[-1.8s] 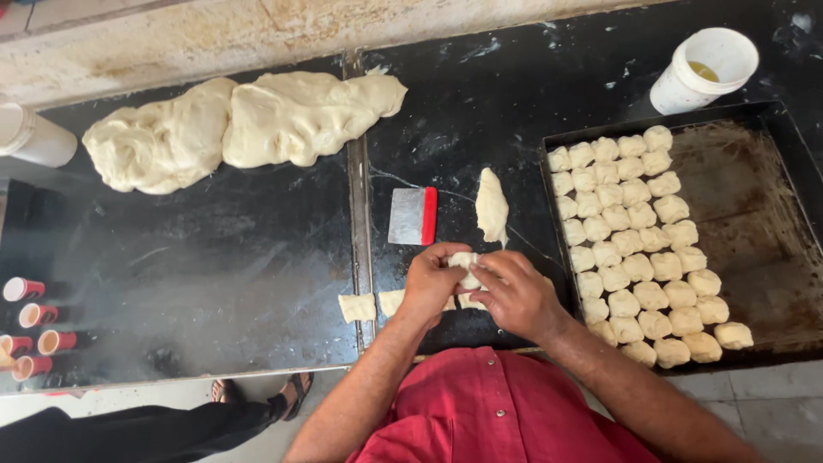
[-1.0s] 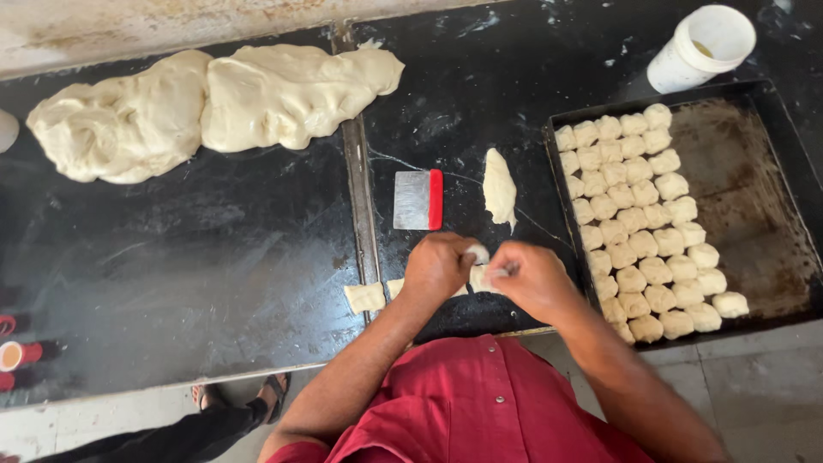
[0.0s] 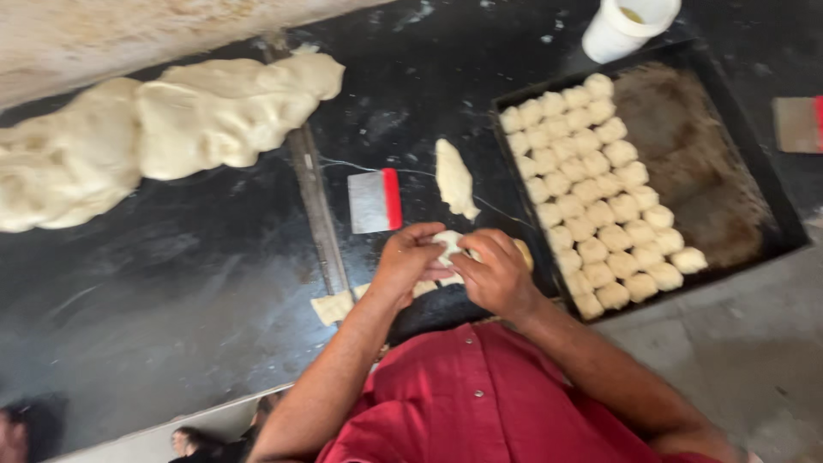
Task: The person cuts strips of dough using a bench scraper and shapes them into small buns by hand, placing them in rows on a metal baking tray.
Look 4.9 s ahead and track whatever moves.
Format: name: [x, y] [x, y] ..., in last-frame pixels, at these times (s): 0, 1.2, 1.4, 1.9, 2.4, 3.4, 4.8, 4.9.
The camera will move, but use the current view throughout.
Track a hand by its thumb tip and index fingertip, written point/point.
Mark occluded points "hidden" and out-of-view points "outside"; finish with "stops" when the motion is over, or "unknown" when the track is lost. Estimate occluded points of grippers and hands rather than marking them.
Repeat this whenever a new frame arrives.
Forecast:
small dough piece: [447, 247] [728, 269] stops
small dough piece: [332, 307] [332, 307] [339, 300] [357, 282] [415, 258] [443, 267] [440, 241] [441, 249]
left hand: [438, 244]/[444, 226] [365, 260]/[363, 251] [367, 287]/[351, 271] [362, 277]/[351, 283] [412, 262]/[405, 243] [434, 268]/[440, 247] [441, 262]/[429, 221] [447, 260]/[433, 228]
right hand: [460, 259]/[454, 250] [799, 233]/[788, 234] [619, 236]/[619, 233] [459, 217]/[466, 205] [471, 221]/[470, 216] [454, 282]/[444, 269] [451, 238]/[459, 237] [453, 238]/[455, 232]

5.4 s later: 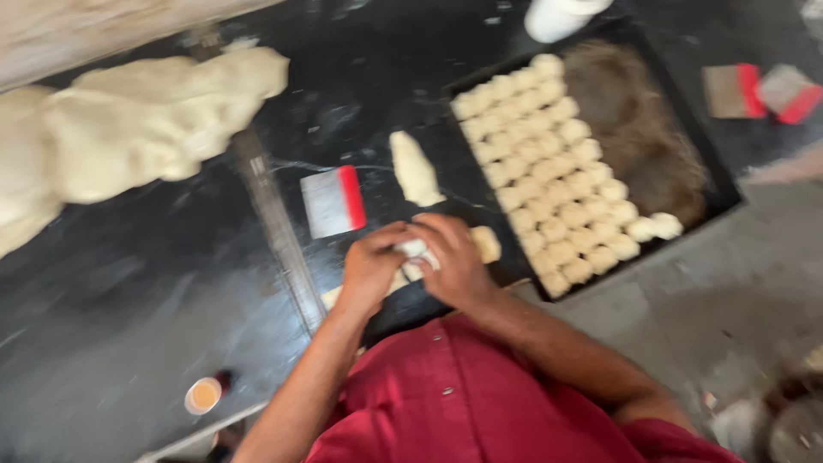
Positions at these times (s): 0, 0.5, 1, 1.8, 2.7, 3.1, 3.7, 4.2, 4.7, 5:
small dough piece: [417, 251] [715, 188] [653, 216] stops
small dough piece: [332, 298] [332, 298] [345, 299] [365, 261] [393, 251] [390, 254] [405, 251] [387, 244] [395, 247] [418, 238]
left hand: [403, 250]/[413, 236] [347, 256]/[346, 249] [347, 299]/[330, 301] [360, 262]/[358, 249] [378, 258]/[368, 233] [386, 253]/[387, 235] [402, 266]/[398, 247] [385, 270]/[381, 237] [397, 240]/[398, 227] [413, 250]/[419, 227]
right hand: [420, 255]/[415, 231] [741, 203]/[762, 191] [698, 166]/[697, 168] [430, 202]/[427, 200] [391, 244]/[392, 231] [402, 267]/[393, 260] [401, 255]/[411, 248] [431, 206]/[424, 198] [405, 269]/[402, 248] [434, 247]/[432, 231]

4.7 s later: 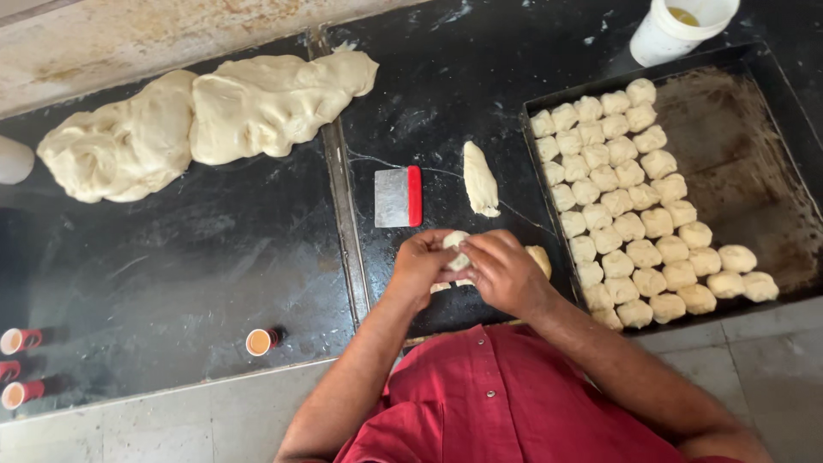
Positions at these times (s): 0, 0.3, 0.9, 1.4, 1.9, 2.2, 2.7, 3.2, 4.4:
small dough piece: [457, 250] [478, 246] outside [732, 243] stops
small dough piece: [440, 287] [440, 287] [440, 287] [444, 276] [444, 262] [448, 261] [446, 280] [440, 256] [676, 218]
left hand: [461, 242]/[463, 231] [474, 254]/[483, 234] [430, 273]/[417, 262] [438, 275]/[433, 266] [448, 262]/[441, 250] [449, 263]/[458, 246] [445, 282]/[440, 274] [442, 274]/[439, 251] [467, 284]/[459, 271]
right hand: [465, 268]/[466, 247] [496, 252]/[497, 236] outside [684, 223]/[683, 227] [456, 261]/[454, 243] [460, 270]/[459, 256] [470, 237]/[471, 229] [456, 267]/[457, 254] [673, 228]/[697, 210]

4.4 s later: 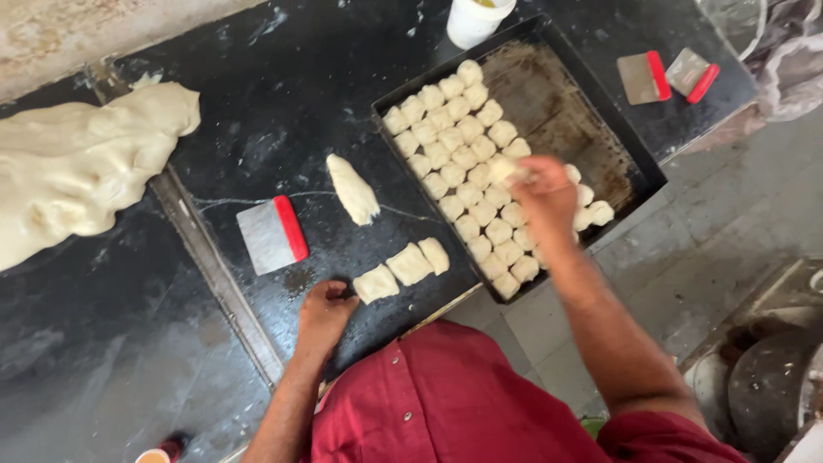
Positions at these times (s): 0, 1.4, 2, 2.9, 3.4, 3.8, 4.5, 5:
small dough piece: [507, 172] [529, 171] stops
small dough piece: [375, 284] [338, 287] [329, 298] [311, 284] [331, 290] [352, 279] [514, 154] [514, 154]
small dough piece: [409, 265] [409, 265] [409, 265] [409, 265] [409, 265] [409, 265] [409, 265] [389, 280]
left hand: [354, 298]/[342, 287] [321, 301]/[319, 278] [320, 318]/[314, 309] [296, 311]/[285, 288] [312, 296]/[310, 274] [300, 310]/[303, 294] [303, 318]/[304, 306] [332, 297]/[328, 287]
right hand: [507, 182]/[519, 161] [330, 325]/[311, 318] [322, 270]/[316, 262] [305, 289]/[298, 264] [333, 317]/[313, 314] [352, 295]/[347, 266] [561, 129]/[565, 135] [390, 284]/[383, 268]

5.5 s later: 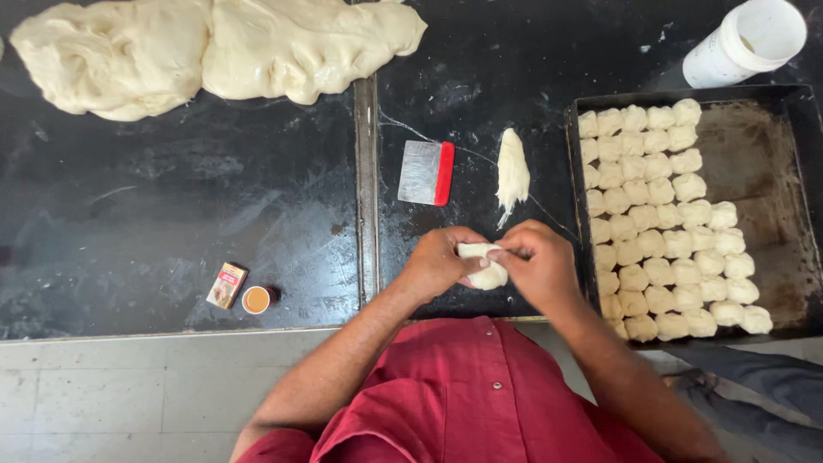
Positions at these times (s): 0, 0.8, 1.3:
small dough piece: [482, 262] [501, 247] [467, 236]
small dough end piece: [566, 263] [566, 263] [536, 243]
left hand: [484, 262]/[486, 247] [497, 266]/[495, 221] [475, 249]/[473, 229]
right hand: [492, 255]/[496, 248] [494, 246]/[499, 235] [532, 264]/[515, 255]

